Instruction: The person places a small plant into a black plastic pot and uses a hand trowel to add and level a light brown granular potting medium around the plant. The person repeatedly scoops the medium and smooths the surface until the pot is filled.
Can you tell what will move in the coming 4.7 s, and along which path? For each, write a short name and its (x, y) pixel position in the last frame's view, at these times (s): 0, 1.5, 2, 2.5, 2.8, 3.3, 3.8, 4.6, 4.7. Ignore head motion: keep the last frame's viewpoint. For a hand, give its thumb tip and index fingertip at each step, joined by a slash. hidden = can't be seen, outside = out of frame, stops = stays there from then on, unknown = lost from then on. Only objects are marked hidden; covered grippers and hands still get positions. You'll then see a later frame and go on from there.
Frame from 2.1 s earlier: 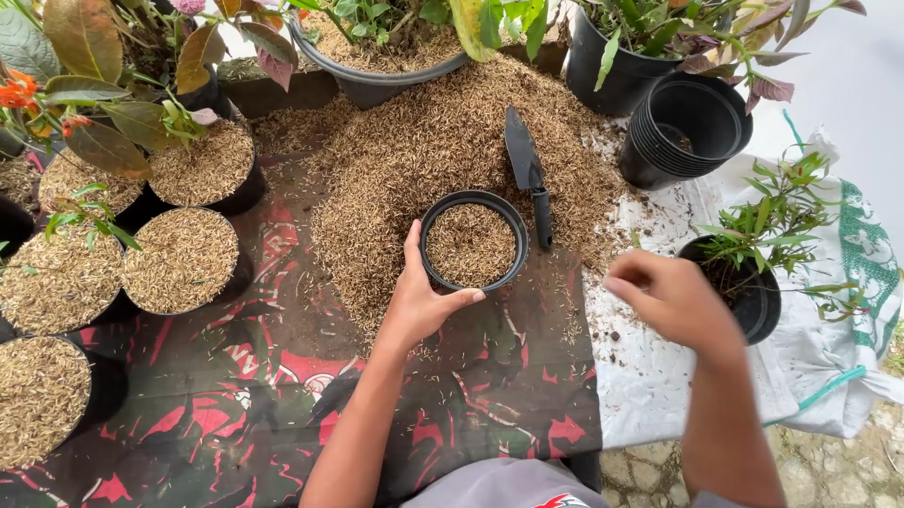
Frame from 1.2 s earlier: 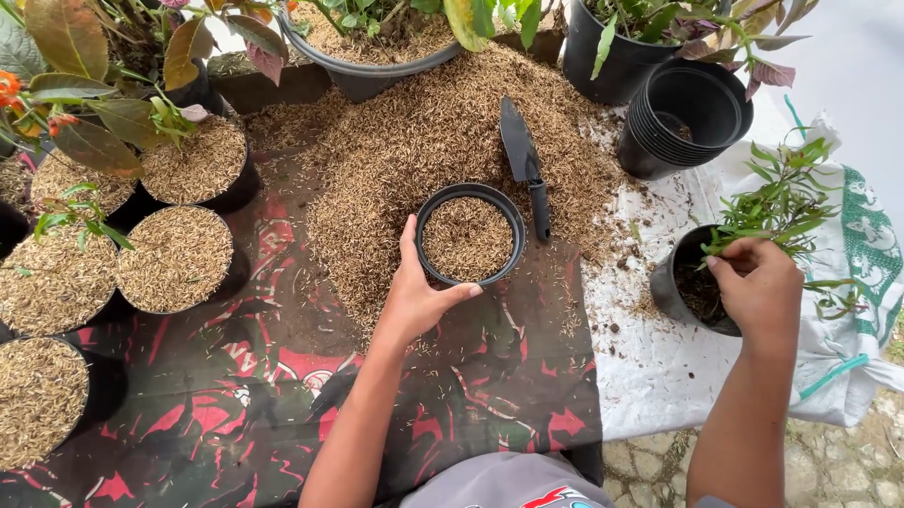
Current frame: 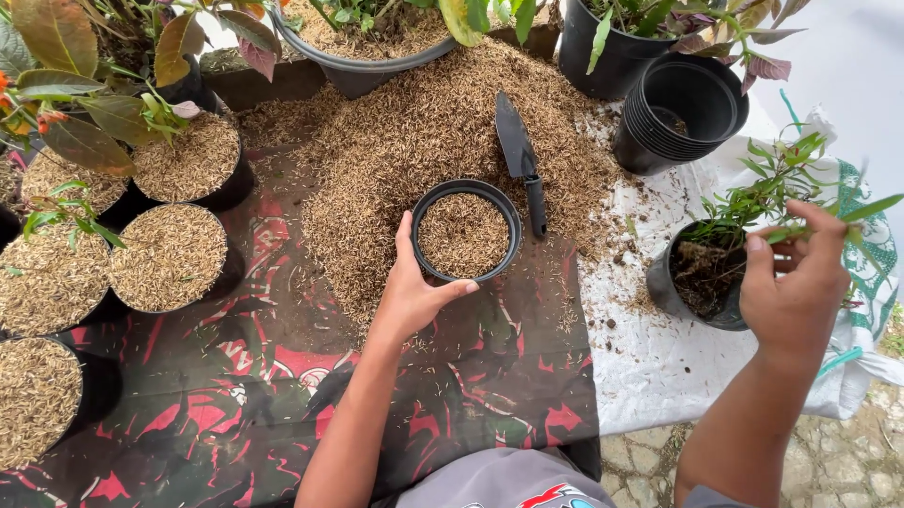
black hand trowel: (520, 155) (520, 155) (520, 155) (520, 155) (520, 155) (524, 159) (585, 147) (588, 218) (587, 252)
small green seedling: (819, 223) (473, 183) (496, 180) (474, 186) (467, 192) stops
left hand: (476, 284)/(404, 212) (468, 229)/(460, 194) (463, 220)/(466, 205) (472, 208)/(476, 200) (470, 207)/(473, 211) (476, 206)/(465, 227) (468, 208)/(459, 229) stops
right hand: (760, 235)/(789, 209) (502, 232)/(507, 160) (498, 243)/(489, 188) (474, 224)/(482, 226) (471, 235)/(476, 235) (526, 220)/(547, 186) (596, 196)/(609, 167) (609, 258)/(620, 240) (614, 290)/(611, 278)

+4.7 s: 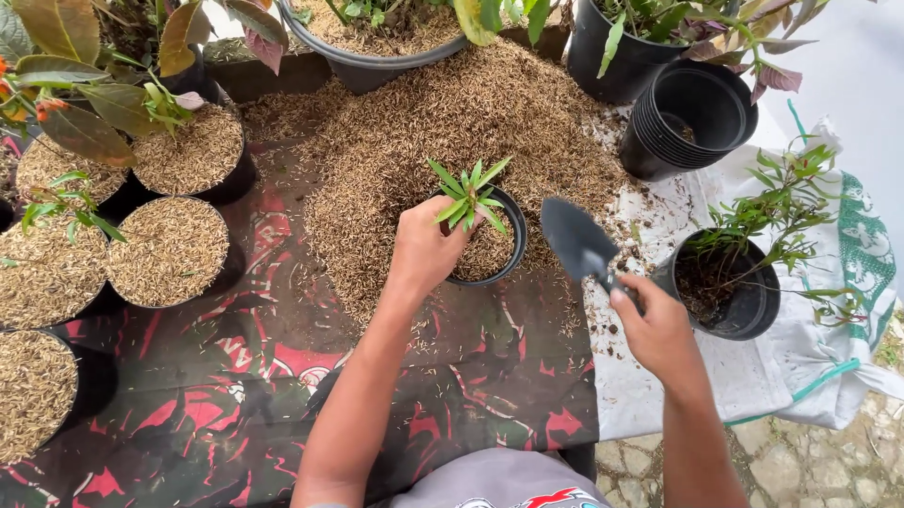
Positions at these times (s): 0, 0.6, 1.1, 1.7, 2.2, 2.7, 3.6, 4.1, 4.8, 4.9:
black hand trowel: (592, 255) (577, 273) (571, 248) (538, 229) (528, 228) (584, 275) (544, 243) (582, 256) (515, 262) (522, 264)
left hand: (479, 207)/(461, 234) (477, 207)/(460, 233) (476, 204)/(459, 231) (482, 201)/(464, 230) (480, 206)/(468, 232) (477, 213)/(477, 210) stops
right hand: (617, 294)/(613, 281) (595, 299)/(589, 288) (594, 274)/(589, 262) (563, 257)/(559, 242) (551, 253)/(543, 237) (605, 322)/(609, 298) (556, 272)/(557, 256) (618, 301)/(616, 281) (557, 271)/(543, 267) (564, 277)/(553, 271)

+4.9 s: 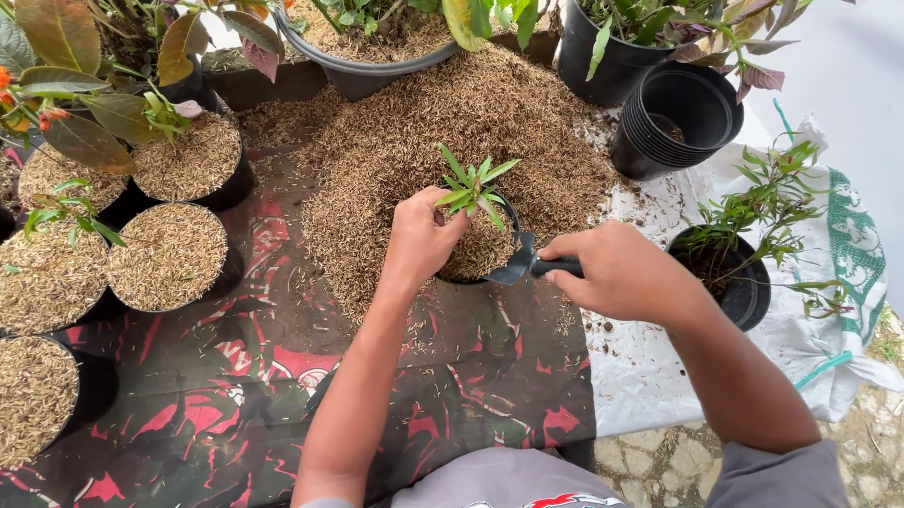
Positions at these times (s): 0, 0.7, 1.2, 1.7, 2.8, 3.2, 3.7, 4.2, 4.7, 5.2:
black hand trowel: (514, 261) (578, 268) (541, 211) (563, 229) (466, 185) (464, 193) (554, 180) (553, 257) (535, 222) (569, 258)
left hand: (467, 210)/(469, 210) (429, 237)/(426, 196) (437, 278)/(411, 245) (425, 270)/(408, 236) (422, 265)/(410, 214) (422, 266)/(412, 215) (480, 294)/(413, 189) (487, 282)/(408, 212) (492, 284)/(418, 221) (468, 296)/(400, 199)
right hand: (556, 273)/(546, 268) (619, 299)/(610, 286) (553, 237)/(555, 222) (591, 264)/(591, 243) (511, 202)/(511, 183) (515, 212)/(513, 191) (579, 230)/(577, 208) (577, 288)/(572, 274) (545, 250)/(544, 238) (621, 308)/(611, 285)

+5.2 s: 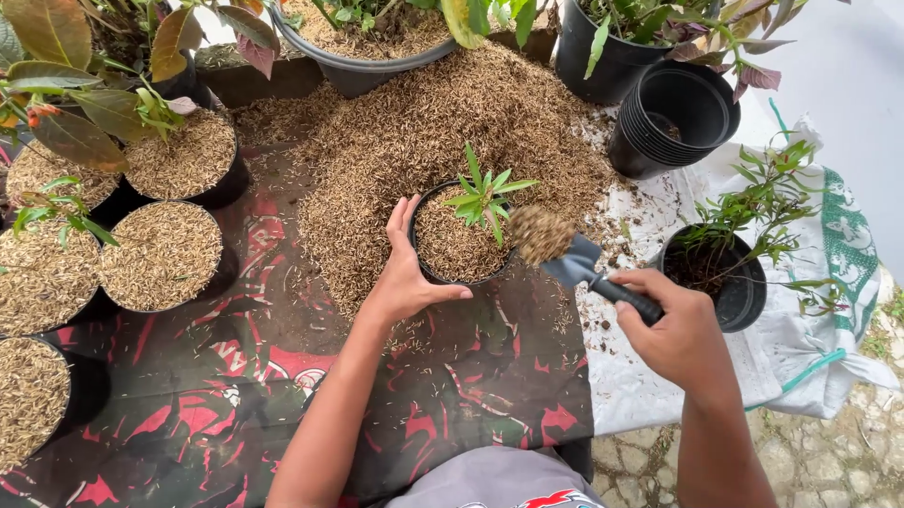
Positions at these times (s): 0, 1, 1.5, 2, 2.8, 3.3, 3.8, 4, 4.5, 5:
black hand trowel: (571, 260) (509, 283) (582, 237) (553, 230) (610, 115) (445, 216) (416, 209) (407, 206) (402, 169) (421, 137)
left hand: (469, 298)/(400, 200) (474, 295)/(406, 201) (483, 293)/(425, 201) (483, 295)/(408, 199) (479, 291)/(403, 210) (483, 290)/(407, 209) stops
right hand: (623, 309)/(613, 286) (563, 304)/(545, 295) (630, 284)/(628, 254) (590, 278)/(596, 245) (592, 142)/(581, 127) (456, 215)/(457, 225) (428, 207)/(441, 214) (423, 207)/(433, 211) (414, 176)/(428, 174) (427, 150)/(435, 161)

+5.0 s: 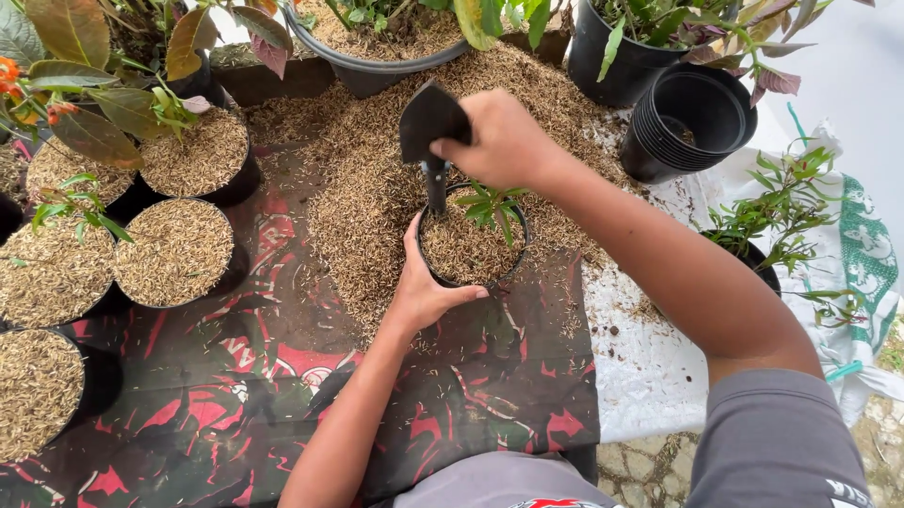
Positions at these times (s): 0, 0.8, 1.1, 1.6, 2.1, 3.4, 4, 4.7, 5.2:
black hand trowel: (431, 138) (470, 146) (489, 141) (523, 122) (552, 155) (496, 237) (462, 231) (445, 192) (451, 203)
small green seedling: (494, 205) (494, 205) (494, 205) (518, 215) (497, 207) (501, 197) stops
left hand: (485, 289)/(420, 212) (487, 292)/(420, 211) (471, 269)/(400, 197) (500, 229)/(502, 218) (489, 217)/(496, 212) (484, 297)/(404, 202) stops
right hand: (437, 151)/(445, 162) (475, 155)/(461, 157) (491, 152)/(487, 158) (523, 139)/(508, 140) (539, 165)/(529, 163) (494, 234)/(480, 235) (465, 226)/(452, 232) (451, 193)/(463, 198) (454, 209)/(477, 214)

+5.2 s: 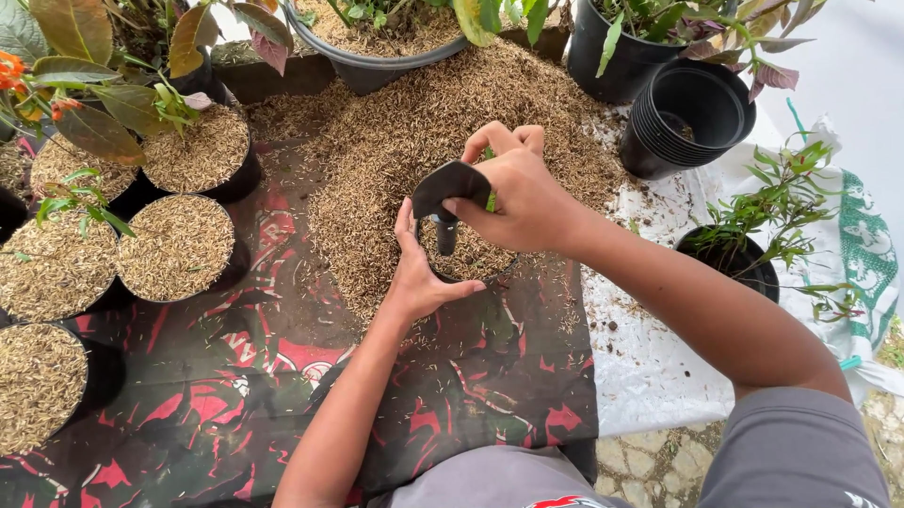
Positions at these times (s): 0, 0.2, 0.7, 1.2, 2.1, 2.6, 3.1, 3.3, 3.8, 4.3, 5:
black hand trowel: (448, 198) (455, 209) (509, 208) (593, 142) (483, 156) (456, 137) (470, 120) (473, 130) (493, 125) (526, 110) (549, 162)
right hand: (450, 203)/(473, 208) (460, 211)/(471, 216) (507, 208)/(504, 202) (573, 148)/(569, 136) (469, 162)/(500, 184) (451, 151)/(462, 163) (469, 131)/(480, 147) (478, 145)/(481, 160) (496, 139)/(500, 154) (529, 128)/(525, 135) (551, 170)/(537, 166)

